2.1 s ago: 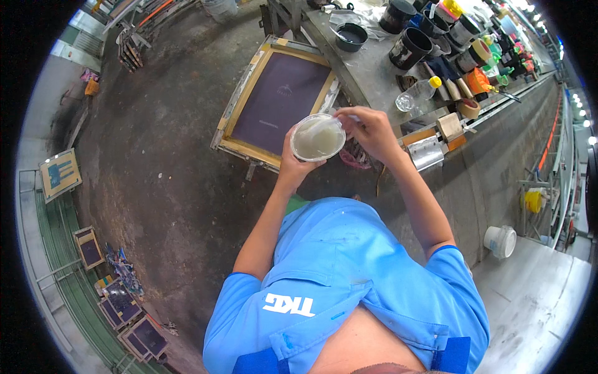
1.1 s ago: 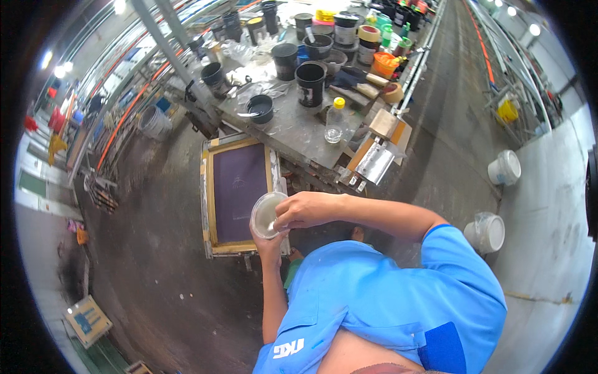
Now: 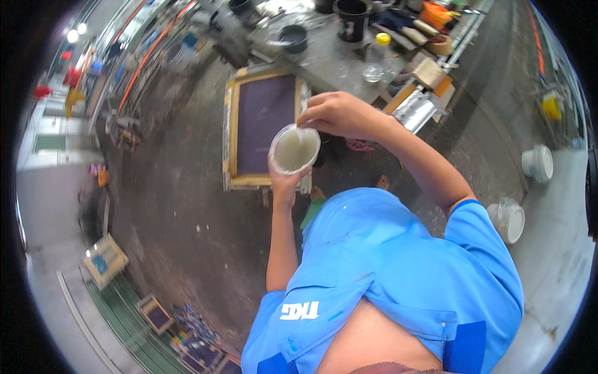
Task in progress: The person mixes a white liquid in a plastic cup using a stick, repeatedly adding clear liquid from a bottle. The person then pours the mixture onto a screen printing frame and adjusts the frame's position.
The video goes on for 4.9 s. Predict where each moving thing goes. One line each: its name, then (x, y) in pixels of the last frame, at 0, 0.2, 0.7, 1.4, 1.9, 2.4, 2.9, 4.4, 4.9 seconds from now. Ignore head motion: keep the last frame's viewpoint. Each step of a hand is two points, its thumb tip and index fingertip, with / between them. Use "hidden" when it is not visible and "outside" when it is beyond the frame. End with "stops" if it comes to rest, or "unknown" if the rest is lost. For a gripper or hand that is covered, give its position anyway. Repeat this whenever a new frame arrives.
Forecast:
clear plastic cup: (294, 150) (286, 153) (283, 156) (280, 154) (270, 171) (249, 182) (235, 177) (235, 168) (249, 165)
translucent stirring stick: (300, 134) (287, 162) (300, 159) (283, 131) (272, 156) (277, 156) (286, 155) (256, 158) (261, 158)
left hand: (312, 168)/(283, 142) (309, 170)/(281, 146) (308, 172)/(278, 147) (304, 168)/(271, 148) (284, 180)/(259, 165) (257, 192)/(240, 178) (240, 188)/(229, 168) (251, 181)/(228, 161) (266, 176)/(248, 157)
right hand: (309, 131)/(298, 128) (302, 162)/(290, 162) (308, 157)/(295, 158) (286, 127)/(284, 123) (279, 148)/(272, 145) (286, 154)/(283, 150) (291, 153)/(290, 150) (261, 160)/(254, 157) (251, 143)/(260, 128)

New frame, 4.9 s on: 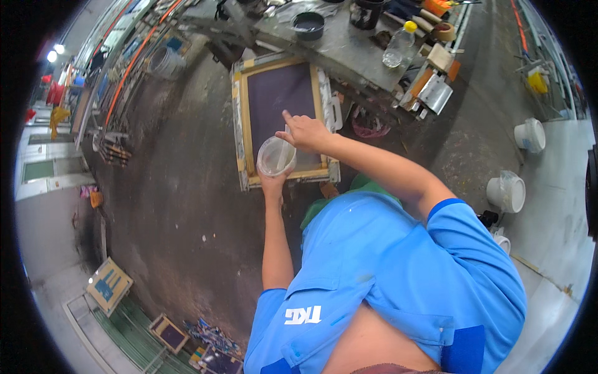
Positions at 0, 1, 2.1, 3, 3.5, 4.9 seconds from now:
clear plastic cup: (277, 156) (364, 46) (364, 46) (364, 46) (364, 46) hidden
translucent stirring stick: (283, 150) (371, 38) (371, 38) hidden hidden hidden
left hand: (292, 168)/(268, 150) (318, 123)/(302, 111) (249, 74)/(249, 62) (262, 85)/(268, 72) stops
right hand: (278, 133)/(283, 117) (369, 182)/(370, 183) (257, 107)/(259, 109) (263, 87)/(263, 83) (262, 85)/(264, 83) (279, 79)/(282, 80)

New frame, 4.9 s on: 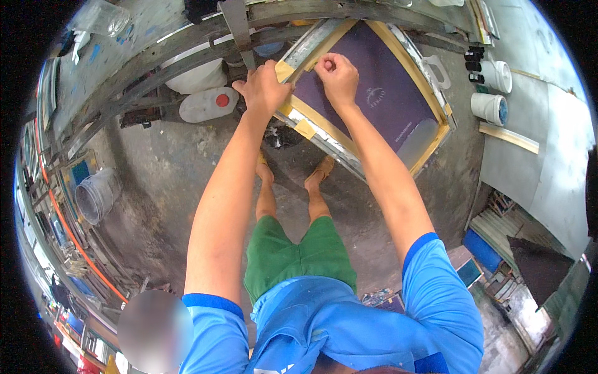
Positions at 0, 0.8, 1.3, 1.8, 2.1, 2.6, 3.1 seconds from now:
screen printing frame with purple mesh: (369, 92) (363, 95) (365, 100) (364, 103) (364, 105) (364, 102) (371, 101)
strip of yellow tape: hidden (409, 53) (280, 162) hidden hidden hidden hidden
left hand: (291, 87)/(275, 69) (290, 88)/(276, 69) (285, 89)/(273, 60) (280, 87)/(263, 61) stops
right hand: (318, 62)/(323, 62) (418, 62)/(417, 64) (283, 161)/(283, 161) (280, 125)/(288, 122) (276, 127)/(283, 125) (276, 127)/(282, 126) (275, 133)/(281, 128)

